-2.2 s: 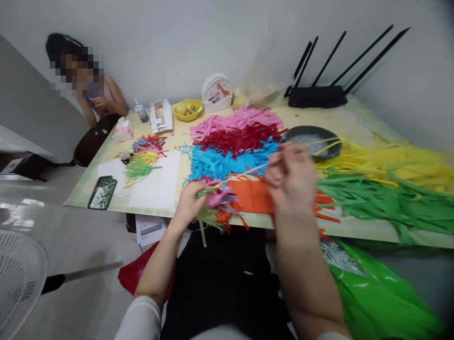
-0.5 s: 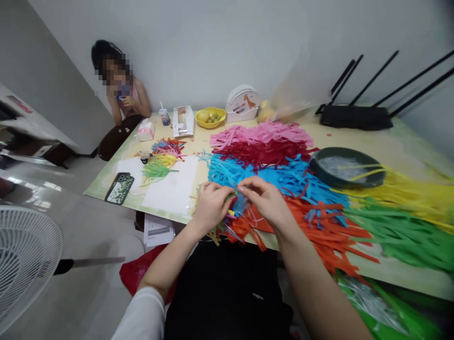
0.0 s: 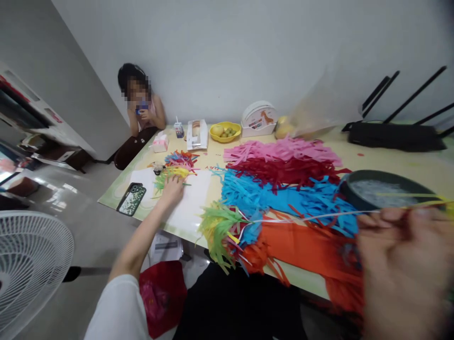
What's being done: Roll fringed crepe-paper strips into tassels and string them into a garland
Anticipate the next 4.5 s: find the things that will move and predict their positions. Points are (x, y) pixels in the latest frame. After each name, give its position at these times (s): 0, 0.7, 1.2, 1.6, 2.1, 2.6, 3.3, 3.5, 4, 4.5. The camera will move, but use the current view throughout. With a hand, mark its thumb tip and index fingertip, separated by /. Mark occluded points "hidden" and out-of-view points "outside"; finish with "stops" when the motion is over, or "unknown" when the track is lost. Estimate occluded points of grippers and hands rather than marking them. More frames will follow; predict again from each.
bunch of colorful rolled paper tassels: (176, 170) (177, 163) (176, 164) (179, 160) (187, 160) (206, 222) (211, 256) (215, 260) (219, 263) (222, 253)
white string with needle: (305, 219) (279, 222) (277, 221) (277, 218) (271, 211) hidden hidden hidden hidden (256, 210)
left hand: (183, 187)/(186, 181) (187, 171)/(190, 169) (188, 166)/(187, 159) (190, 163)/(193, 161) (189, 147)/(189, 147) (204, 192)/(205, 185) (214, 215)/(214, 219) (218, 219)/(218, 223) (228, 223)/(224, 223) (239, 225)/(233, 216)
right hand: (402, 204)/(410, 221) (317, 205)/(325, 210) (316, 204)/(320, 211) (316, 201)/(320, 208) (299, 188)/(304, 188) (230, 186)/(227, 185) (232, 225)/(231, 226) (234, 229)/(233, 232) (234, 229)/(234, 227) (273, 203)/(277, 203)

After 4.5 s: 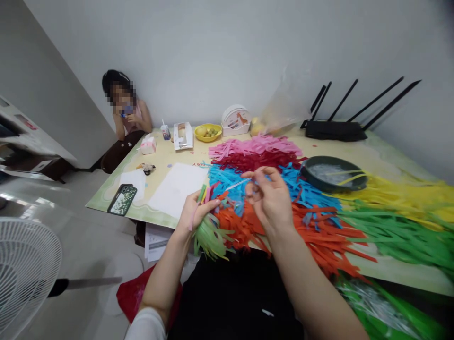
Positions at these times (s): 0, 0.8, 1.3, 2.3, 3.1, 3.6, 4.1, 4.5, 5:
bunch of colorful rolled paper tassels: (211, 225) (217, 227) (213, 222) (213, 213) (212, 217) (218, 216) (205, 211) (208, 213) (210, 215)
white string with needle: (236, 186) hidden hidden hidden hidden (248, 218) (283, 172) hidden hidden
left hand: (223, 201)/(219, 197) (219, 198)/(218, 197) (215, 197)/(214, 193) (219, 191)/(216, 188) (212, 189)/(210, 187) (222, 200)/(227, 199) (201, 179)/(198, 178) (211, 185)/(210, 184) (215, 185)/(214, 182)
right hand: (246, 177)/(250, 179) (228, 189)/(225, 190) (229, 198)/(225, 197) (228, 179)/(227, 177) (228, 193)/(218, 188) (226, 190)/(225, 189) (338, 145)/(345, 146) (222, 181)/(221, 180) (225, 182)/(221, 181)

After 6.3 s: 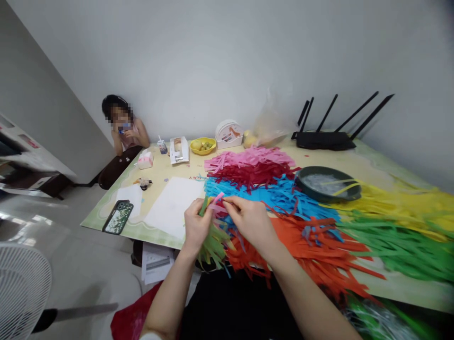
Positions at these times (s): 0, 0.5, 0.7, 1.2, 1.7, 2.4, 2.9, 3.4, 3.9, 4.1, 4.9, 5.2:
bunch of colorful rolled paper tassels: (214, 233) (212, 235) (205, 224) (217, 227) (220, 228) (222, 225) (227, 225) (229, 227) (226, 224) (227, 227) (228, 233) (226, 231)
white string with needle: hidden (238, 195) (281, 181) hidden hidden hidden hidden hidden hidden hidden hidden hidden
left hand: (212, 205)/(215, 202) (219, 207)/(221, 208) (203, 196)/(203, 195) (215, 202)/(213, 207) (217, 204)/(216, 206) (218, 205)/(221, 202) (220, 202)/(223, 200) (221, 199)/(223, 196) (220, 201)/(221, 198) (220, 201)/(222, 198) (223, 211)/(229, 207) (228, 218)/(234, 217)
right hand: (225, 204)/(220, 204) (259, 176)/(258, 181) (341, 149)/(344, 157) (219, 196)/(217, 197) (232, 204)/(226, 202) (233, 209)/(226, 208) (236, 208)/(229, 207) (237, 205)/(231, 204) (238, 206)/(231, 205) (238, 206)/(231, 206) (232, 211)/(229, 208) (234, 206)/(236, 206)

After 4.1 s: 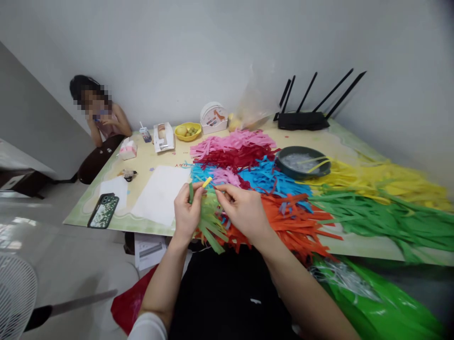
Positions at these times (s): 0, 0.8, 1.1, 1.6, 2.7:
bunch of colorful rolled paper tassels: (209, 212) (210, 217) (209, 216) (200, 213) (197, 218)
left hand: (202, 188)/(204, 185) (205, 198)/(211, 192) (211, 204)/(216, 201) (200, 188)/(203, 184) (199, 197)/(200, 189)
right hand: (218, 191)/(212, 191) (214, 196)/(211, 194) (215, 192)/(217, 192) (292, 152)/(291, 153) (212, 198)/(207, 196)

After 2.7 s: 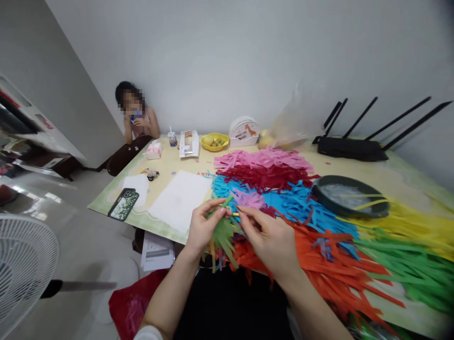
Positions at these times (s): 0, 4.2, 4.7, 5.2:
multicolored crepe-paper tassel garland: hidden outside outside (150, 279)
white string with needle: hidden hidden outside (287, 329)
left hand: (227, 210)/(228, 201) (251, 333)/(249, 305) (254, 332)/(233, 338) (150, 251)/(141, 263)

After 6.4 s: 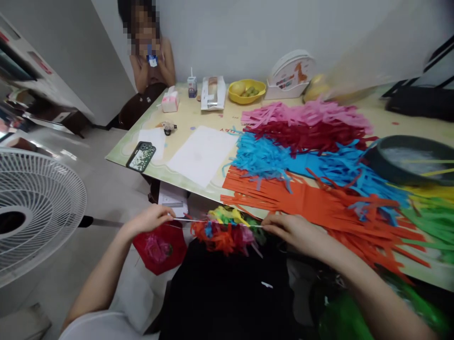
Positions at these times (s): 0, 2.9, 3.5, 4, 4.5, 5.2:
multicolored crepe-paper tassel garland: (227, 231) (201, 238) (208, 234) (173, 240) (156, 248) (161, 256)
white string with needle: (195, 221) (279, 275) (255, 262) (277, 263) (272, 228) (221, 241)
right hand: (262, 226)/(263, 235) (368, 278)/(363, 285) (227, 230)/(229, 236) (347, 253)/(337, 262) (359, 230)/(359, 242) (232, 225)/(235, 221)

